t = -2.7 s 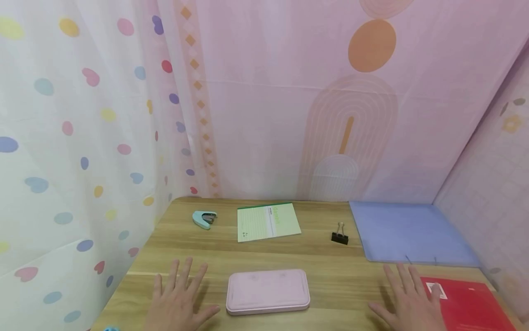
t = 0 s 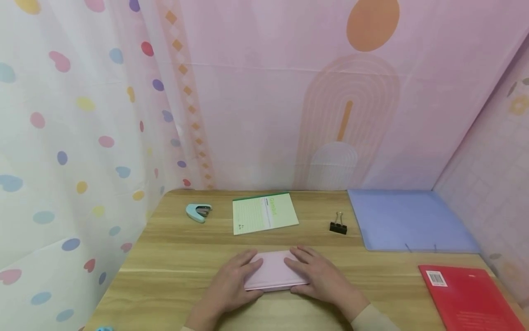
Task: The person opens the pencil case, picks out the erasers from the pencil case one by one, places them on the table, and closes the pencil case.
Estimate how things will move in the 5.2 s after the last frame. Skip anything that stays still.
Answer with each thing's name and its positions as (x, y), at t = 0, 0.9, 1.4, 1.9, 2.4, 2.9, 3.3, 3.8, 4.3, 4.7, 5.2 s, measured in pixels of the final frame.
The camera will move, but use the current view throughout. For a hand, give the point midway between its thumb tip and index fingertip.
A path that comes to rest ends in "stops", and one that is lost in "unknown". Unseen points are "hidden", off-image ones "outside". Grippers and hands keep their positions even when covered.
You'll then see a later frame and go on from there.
pink pencil case: (274, 271) (274, 271) (274, 271) (275, 272) (275, 262) (276, 262) (275, 262) (263, 257) stops
left hand: (251, 275) (252, 274) (242, 272) (238, 270) (231, 265) (245, 274) (245, 272) (236, 271) (237, 269) (239, 269) (231, 271)
right hand: (275, 272) (275, 272) (277, 270) (283, 262) (294, 222) (293, 248) (281, 269) (268, 264) (267, 263) (265, 264) (275, 258)

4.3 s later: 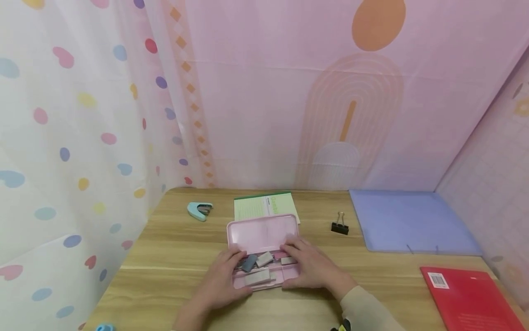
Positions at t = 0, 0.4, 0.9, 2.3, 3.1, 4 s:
pink eraser: (280, 255) (280, 255) (280, 255) (306, 251) (331, 252) (329, 248)
left hand: (239, 268) (240, 268) (232, 270) (227, 282) stops
right hand: (268, 263) (267, 263) (277, 258) (296, 252) (319, 249) (279, 257)

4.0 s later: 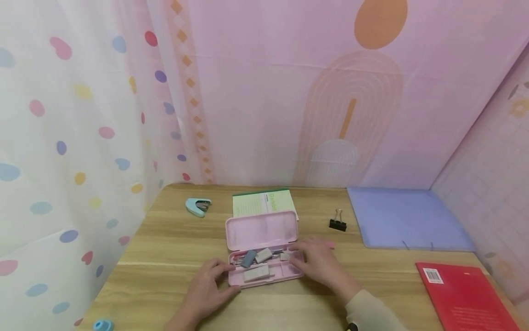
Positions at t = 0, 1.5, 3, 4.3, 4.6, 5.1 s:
small white eraser: (288, 256) (345, 264) (342, 248) stops
long white eraser: (256, 273) (256, 273) (256, 273) (331, 262) stops
right hand: (278, 254) (329, 263) (250, 269) (322, 261) (321, 259) (314, 255)

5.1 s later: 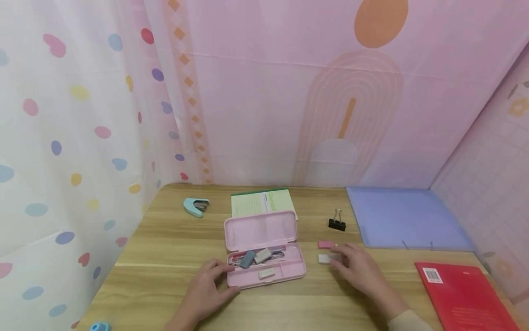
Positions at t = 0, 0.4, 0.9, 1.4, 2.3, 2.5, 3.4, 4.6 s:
blue-gray eraser: (247, 259) (247, 259) (247, 261) (246, 263) (359, 261) stops
right hand: (313, 255) (262, 258) (235, 261) (233, 264) (338, 257) (339, 258) (338, 259) (247, 256)

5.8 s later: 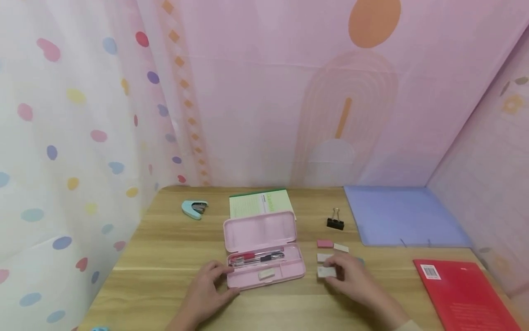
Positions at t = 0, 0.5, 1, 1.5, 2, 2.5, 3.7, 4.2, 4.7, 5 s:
gray-white eraser: (326, 272) (336, 278) (330, 275) stops
small cream eraser: (266, 274) (266, 274) (266, 274) (266, 274) (264, 274) (267, 274) (357, 281) (354, 277) stops
left hand: (226, 279) (225, 279) (226, 278) (226, 278) (226, 278) (226, 278) (226, 277) (226, 278) (226, 277) (220, 245)
right hand: (309, 270) (315, 277) (311, 275) (276, 271) (252, 275) (251, 277) (341, 277) (334, 276) (329, 259) (300, 232)

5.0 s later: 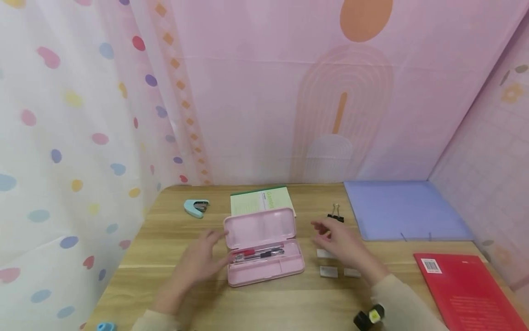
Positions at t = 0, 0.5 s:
left hand: (220, 243) (222, 225)
right hand: (298, 229) (277, 212)

